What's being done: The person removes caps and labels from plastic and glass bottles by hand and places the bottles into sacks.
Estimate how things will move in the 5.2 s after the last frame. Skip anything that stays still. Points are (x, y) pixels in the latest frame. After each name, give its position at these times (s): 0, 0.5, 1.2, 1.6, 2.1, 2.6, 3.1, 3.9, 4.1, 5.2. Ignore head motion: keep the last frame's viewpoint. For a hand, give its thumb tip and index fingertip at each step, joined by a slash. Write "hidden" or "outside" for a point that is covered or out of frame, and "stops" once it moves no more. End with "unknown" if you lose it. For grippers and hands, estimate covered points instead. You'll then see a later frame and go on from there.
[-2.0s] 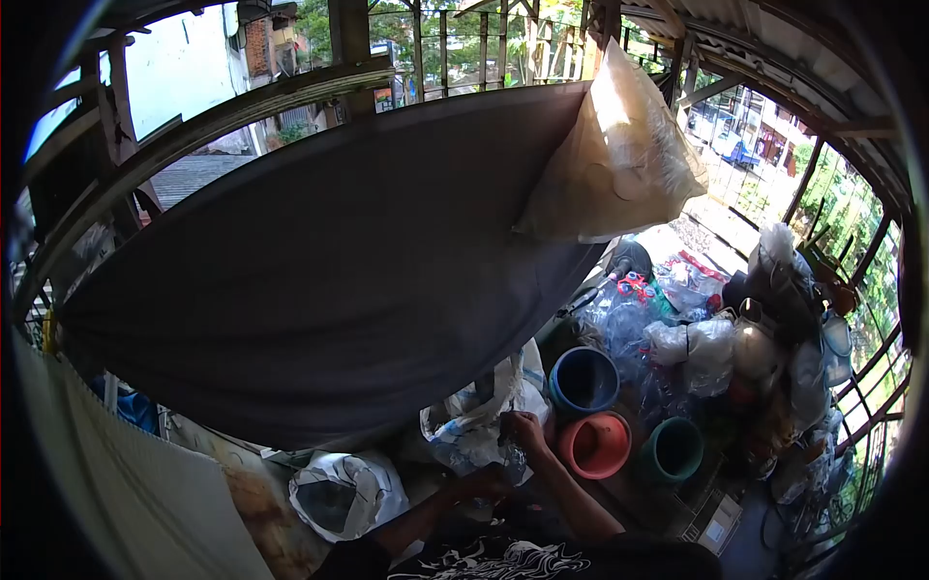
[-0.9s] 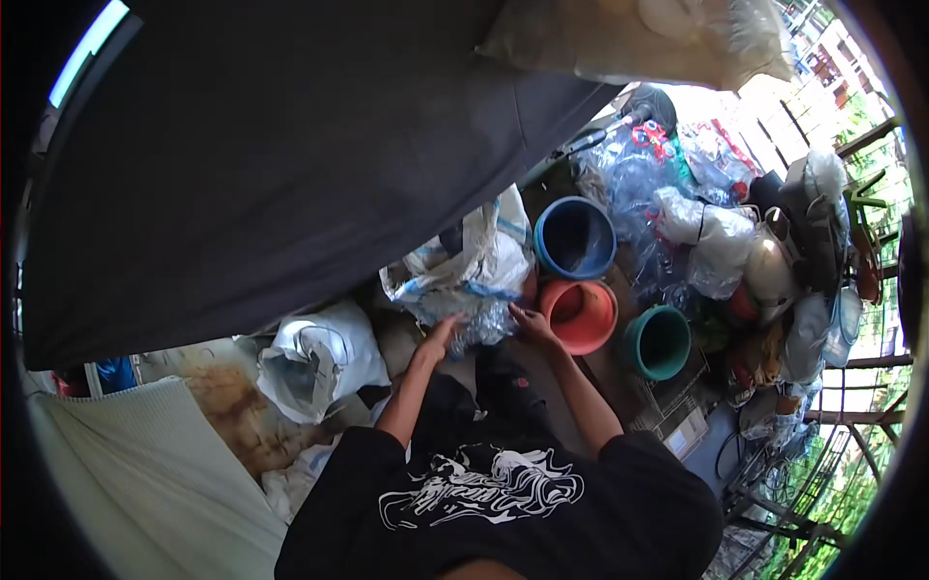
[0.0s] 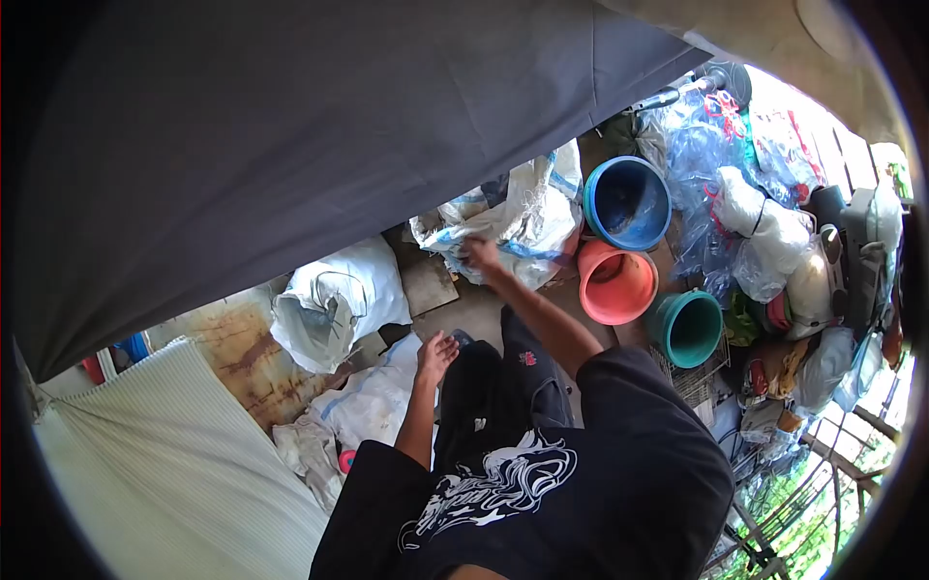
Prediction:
clear plastic bottle: hidden hidden hidden hidden (319, 361) (334, 398) (461, 413) (496, 410) (483, 427) (449, 377)
left hand: (440, 332)/(446, 335) (356, 345)/(362, 347) (307, 338)/(310, 332) (319, 313)/(319, 310) (306, 367)/(299, 353) (318, 402)/(293, 378) (447, 410)/(451, 393) (469, 411)/(471, 395) (463, 413)/(471, 407) (429, 357)/(451, 339)
right hand: (464, 242)/(461, 237) (346, 333)/(346, 335) (309, 326)/(313, 319) (318, 318)/(325, 310) (320, 374)/(329, 356) (331, 396)/(326, 399) (465, 439)/(459, 437) (492, 422)/(483, 401) (487, 437)/(472, 412) (479, 422)/(457, 405)

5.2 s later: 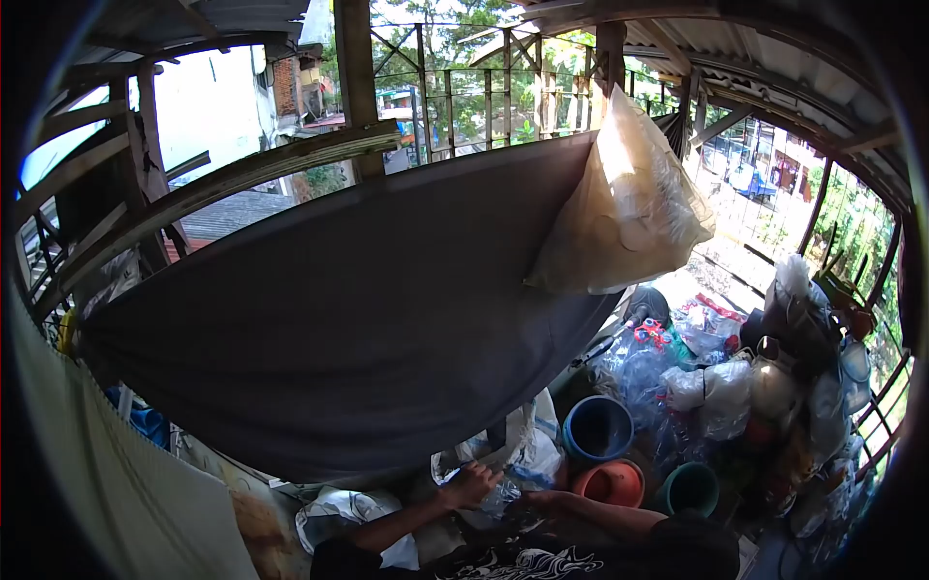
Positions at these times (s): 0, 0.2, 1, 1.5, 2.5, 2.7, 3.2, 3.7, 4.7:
clear plastic bottle: (499, 499) (504, 497) (516, 483) (528, 479) (517, 458) (516, 462) (524, 450) (519, 456) (523, 474)
left hand: (482, 492)/(498, 473) (487, 492)/(503, 473) (502, 483)/(510, 461) (518, 510)/(508, 499) (502, 476)/(492, 454) (505, 477)/(497, 457) (522, 481)/(513, 457) (516, 493)/(525, 479) (508, 475)/(516, 459)
right hand: (527, 527)/(507, 519) (532, 526)/(513, 518) (537, 487)/(529, 490) (541, 458)/(545, 464) (540, 436)/(533, 454) (529, 435)/(542, 442) (523, 447)/(532, 423) (515, 465)/(512, 439) (531, 460)/(533, 458)

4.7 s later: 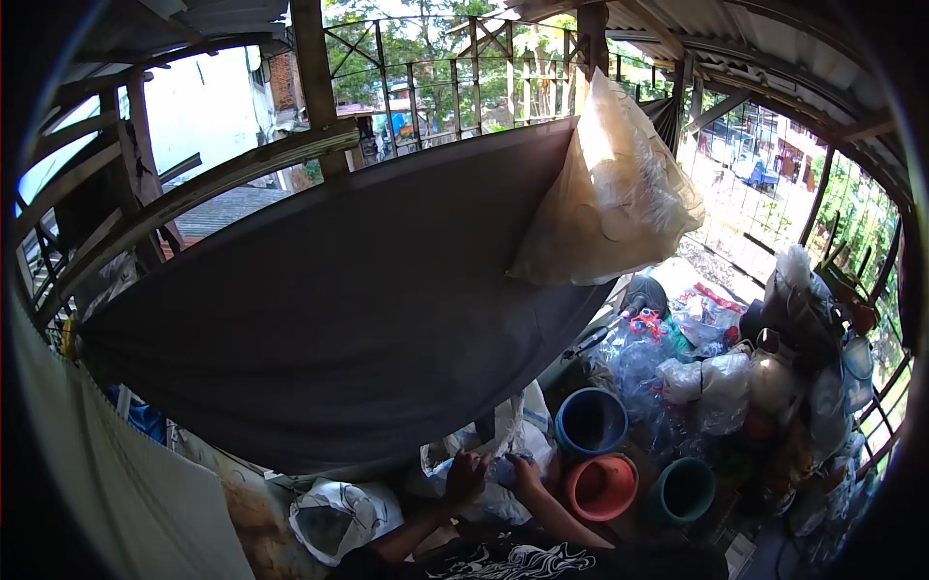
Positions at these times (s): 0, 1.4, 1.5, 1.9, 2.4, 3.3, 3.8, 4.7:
clear plastic bottle: (498, 470) (500, 461) (498, 472) (493, 472) (474, 484) (462, 497) (482, 471) (488, 431)
left hand: (481, 471)/(489, 455) (492, 502)/(506, 501) (494, 513)/(508, 512) (492, 515)/(498, 510) (468, 522)/(473, 516) (467, 517)/(463, 510) (474, 464)/(486, 470) (477, 421)/(483, 431)
right hand: (507, 456)/(511, 454) (498, 458)/(497, 440) (494, 468)/(491, 451) (484, 462)/(483, 441) (480, 476)/(478, 458) (467, 486)/(477, 471) (488, 441)/(492, 437) (481, 422)/(489, 426)

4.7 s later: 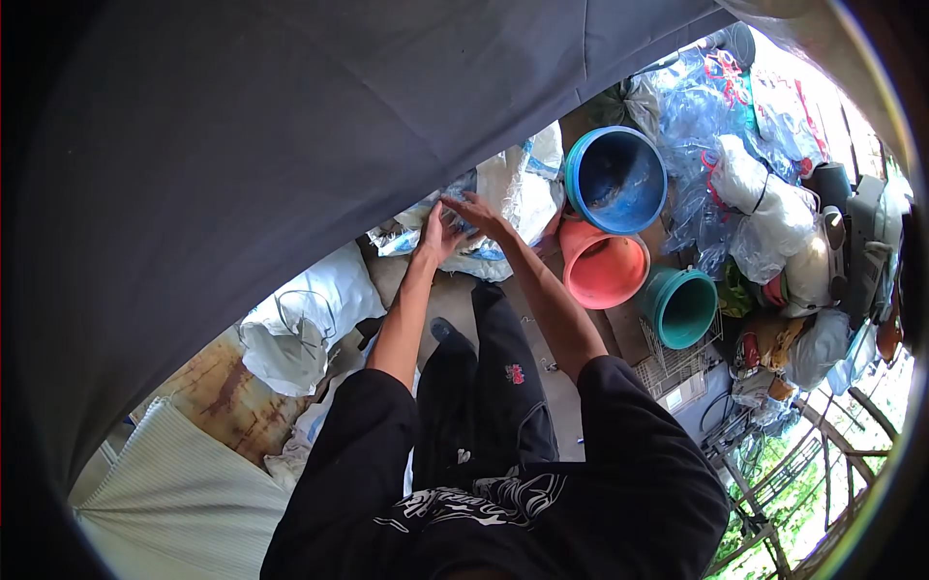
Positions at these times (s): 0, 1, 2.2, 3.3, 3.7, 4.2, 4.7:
small clear glass bottle: hidden hidden hidden hidden hidden (288, 380) (311, 441)
left hand: (440, 197)/(452, 203) (362, 367)/(369, 367) (279, 349)/(283, 342) (292, 367)/(295, 361) (294, 365)/(298, 359) (265, 377)/(273, 366) (287, 424)/(298, 425)
right hand: (447, 204)/(463, 197) (359, 354)/(361, 361) (278, 327)/(269, 316) (314, 350)/(315, 326) (287, 325)/(293, 319) (302, 388)/(297, 373) (320, 462)/(310, 430)

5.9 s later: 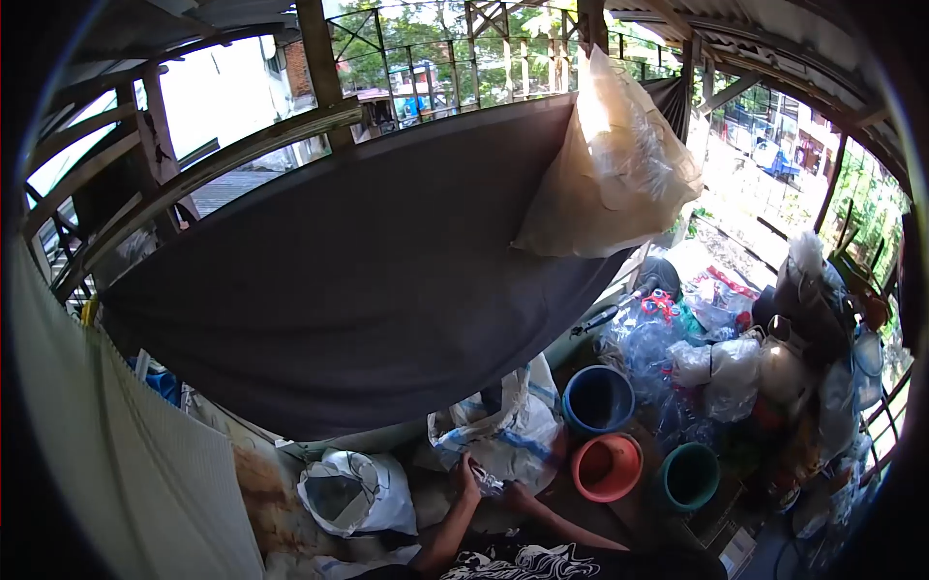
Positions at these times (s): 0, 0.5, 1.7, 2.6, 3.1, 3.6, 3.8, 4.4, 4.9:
small clear glass bottle: (488, 481) (457, 475) (438, 466) (449, 440) (453, 444) (453, 446) (458, 450) (468, 447) (463, 454)
left hand: (466, 453)/(469, 459) (436, 447)/(443, 458) (439, 440)/(434, 452) (432, 389)/(451, 390) (452, 416)/(452, 420) (453, 420)/(453, 423) (438, 400)/(462, 396) (477, 420)/(472, 422) (458, 425)/(452, 429)
right hand: (494, 502)/(502, 489) (458, 497)/(469, 477) (430, 493)/(428, 492) (466, 447)/(438, 452) (454, 476)/(448, 473) (445, 467)/(447, 464) (459, 457)/(445, 467) (456, 464)/(453, 469) (453, 466)/(461, 461)

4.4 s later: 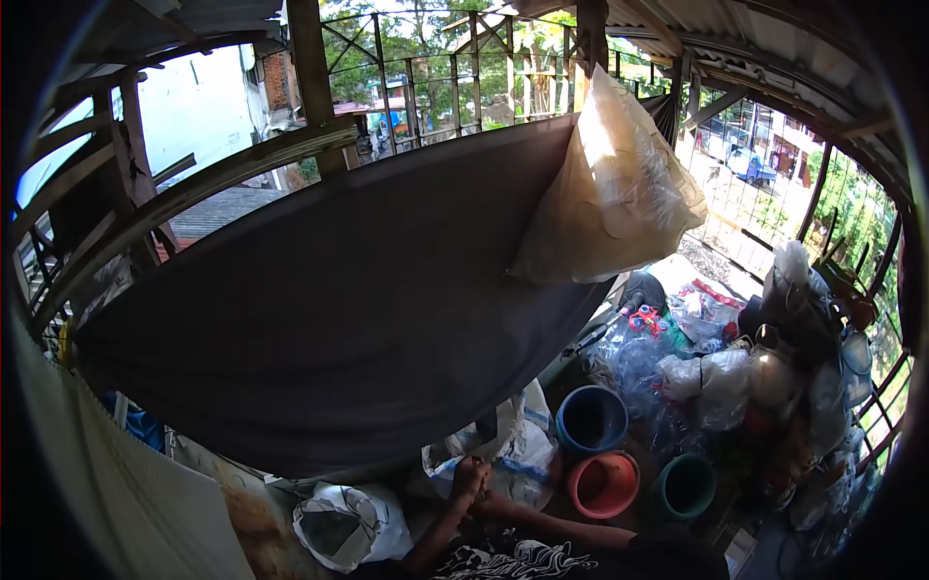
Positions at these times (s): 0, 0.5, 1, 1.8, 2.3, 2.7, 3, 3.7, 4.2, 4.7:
left hand: (487, 461)/(481, 463) (461, 462)/(454, 465) (467, 451)/(478, 455) (461, 463)/(467, 459) (458, 467)/(461, 472) (461, 459)/(462, 463) (449, 439)/(479, 436) (487, 468)/(485, 475) (484, 462)/(501, 464) (501, 445)/(506, 446)
right hand: (468, 506)/(464, 510) (461, 506)/(468, 499) (487, 489)/(463, 499) (483, 510)/(470, 509) (463, 505)/(467, 497) (467, 506)/(464, 502) (491, 487)/(480, 501) (479, 504)/(488, 505) (499, 502)/(497, 504) (513, 492)/(510, 502)

